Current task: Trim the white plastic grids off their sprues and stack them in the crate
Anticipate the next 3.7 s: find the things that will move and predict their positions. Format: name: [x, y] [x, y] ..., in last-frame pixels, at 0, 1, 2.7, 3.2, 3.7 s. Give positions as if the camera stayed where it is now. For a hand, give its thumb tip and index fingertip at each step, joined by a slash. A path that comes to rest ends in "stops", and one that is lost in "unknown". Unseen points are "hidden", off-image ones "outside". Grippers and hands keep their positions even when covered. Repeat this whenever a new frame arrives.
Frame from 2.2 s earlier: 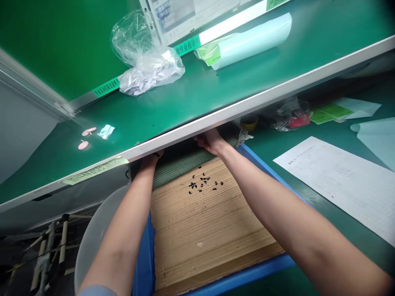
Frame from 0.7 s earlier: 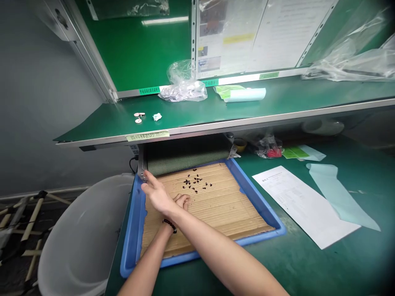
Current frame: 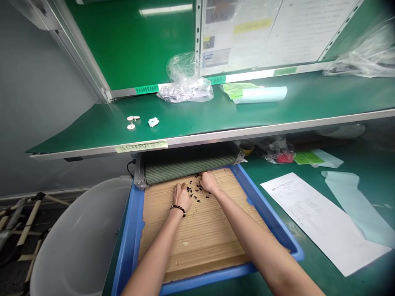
bunch of small black plastic parts: [196, 191] [198, 195] [179, 200] [179, 201] hidden
left hand: [187, 195]/[186, 184] [192, 199]/[195, 184] [178, 190]/[179, 191] [178, 191]/[179, 193] unknown
right hand: [204, 180]/[199, 177] [213, 194]/[209, 187] [193, 193]/[186, 186] [198, 201]/[194, 203] [190, 195]/[185, 194]

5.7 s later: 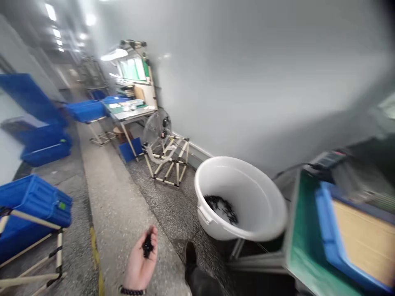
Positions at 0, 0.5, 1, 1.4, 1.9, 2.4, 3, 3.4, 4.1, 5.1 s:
bunch of small black plastic parts: [147, 245] [100, 187] [68, 180] [45, 147] [51, 128] [60, 122] [80, 108] [98, 100] [113, 98] hidden
left hand: [148, 235]/[152, 227] [105, 184]/[106, 182] [71, 182]/[69, 179] [46, 149]/[47, 146] [52, 130]/[53, 129] [61, 124]/[62, 124] [82, 110]/[83, 109] [100, 102]/[101, 102] [117, 100]/[116, 100] [124, 107]/[124, 108]

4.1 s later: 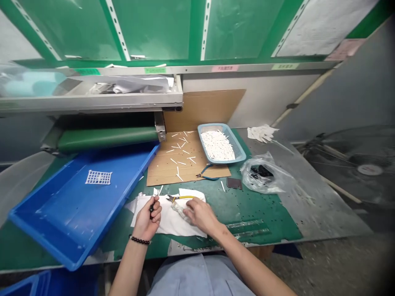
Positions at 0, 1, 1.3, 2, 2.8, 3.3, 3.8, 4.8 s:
bunch of small black plastic parts: [152, 210] hidden hidden [231, 197] stops
blue-handled cutters: [207, 174] [236, 187] [236, 188] [240, 189] [245, 196] [239, 208] [241, 208] [237, 216]
small black plastic part: hidden hidden hidden hidden [223, 192] [232, 195] [233, 199] [233, 207]
left hand: [155, 197]/[157, 199] [223, 191]/[219, 194] [223, 192]/[221, 192] [218, 194]/[219, 191] [225, 193]/[222, 192] [235, 196]/[227, 195] [237, 200]/[231, 196] [236, 208]/[230, 205]
right hand: [186, 208]/[187, 206] [241, 188]/[235, 188] [242, 186]/[236, 185] [248, 183]/[241, 185] [253, 202]/[246, 193] [247, 212]/[241, 198] [250, 211]/[243, 200] [248, 220]/[241, 207]

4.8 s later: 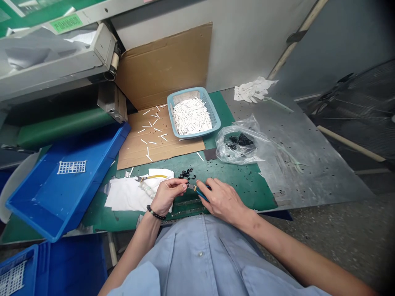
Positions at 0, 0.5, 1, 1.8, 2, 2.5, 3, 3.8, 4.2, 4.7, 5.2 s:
blue-handled cutters: [199, 192] [213, 181] [211, 185] [202, 185] [203, 186] [203, 189] [212, 184] [201, 189] [201, 190] stops
small black plastic part: [188, 184] [176, 177] hidden hidden hidden hidden hidden hidden hidden hidden hidden
left hand: [188, 186]/[187, 182] [174, 176]/[175, 177] [181, 173]/[183, 174] [188, 176]/[188, 173] [189, 178]/[189, 175] [195, 183]/[194, 181] [178, 174]/[177, 175] [188, 182]/[183, 177] [188, 184]/[187, 177] [187, 187]/[186, 179] [188, 188]/[188, 180]
right hand: [203, 195]/[198, 183] [214, 184]/[215, 175] [213, 189]/[212, 179] [202, 189]/[200, 175] [203, 189]/[200, 176] [206, 192]/[203, 184] [214, 188]/[214, 179] [200, 192]/[199, 179] [200, 193]/[198, 179] stops

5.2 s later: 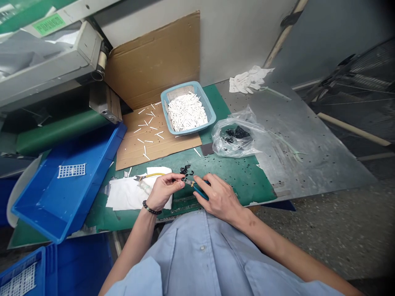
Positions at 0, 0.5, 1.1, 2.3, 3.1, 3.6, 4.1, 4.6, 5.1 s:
blue-handled cutters: [198, 187] [197, 190] [211, 180] [198, 182] [197, 189] [204, 183] [203, 184] [199, 186] [196, 189]
small black plastic part: [185, 179] [184, 182] [172, 173] hidden hidden hidden hidden hidden hidden
left hand: [184, 184]/[184, 177] [184, 179]/[183, 184] [170, 171]/[171, 170] [182, 174]/[182, 173] [185, 181]/[186, 178] [179, 175]/[179, 176] [181, 181]/[183, 180] [180, 179]/[179, 180] [182, 184]/[182, 181]
right hand: [198, 191]/[195, 178] [198, 193]/[195, 180] [211, 183]/[212, 175] [198, 186]/[196, 173] [198, 190]/[196, 182] [204, 185]/[202, 175] [203, 186]/[202, 177] [199, 189]/[197, 178] [196, 192]/[192, 180]

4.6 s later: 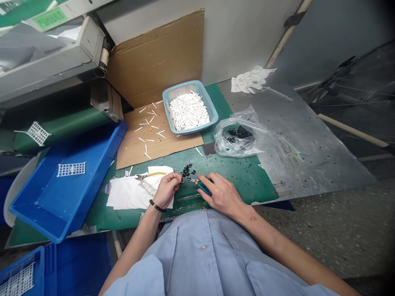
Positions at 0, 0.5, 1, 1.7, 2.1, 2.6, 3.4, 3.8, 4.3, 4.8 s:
left hand: [182, 179]/[181, 179] [185, 183]/[184, 180] [186, 186]/[186, 183] [181, 174]/[184, 173] [177, 174]/[175, 172] [181, 179]/[181, 176] [181, 181]/[182, 178] [182, 183]/[182, 179] [179, 183]/[181, 181] [185, 173]/[184, 177]
right hand: [202, 189]/[200, 177] [199, 191]/[195, 180] [200, 194]/[199, 188] [205, 189]/[203, 179] [203, 189]/[201, 179] [197, 188]/[195, 176] [197, 191]/[193, 179] [196, 192]/[193, 179] [200, 190]/[198, 181] [209, 187]/[207, 177]

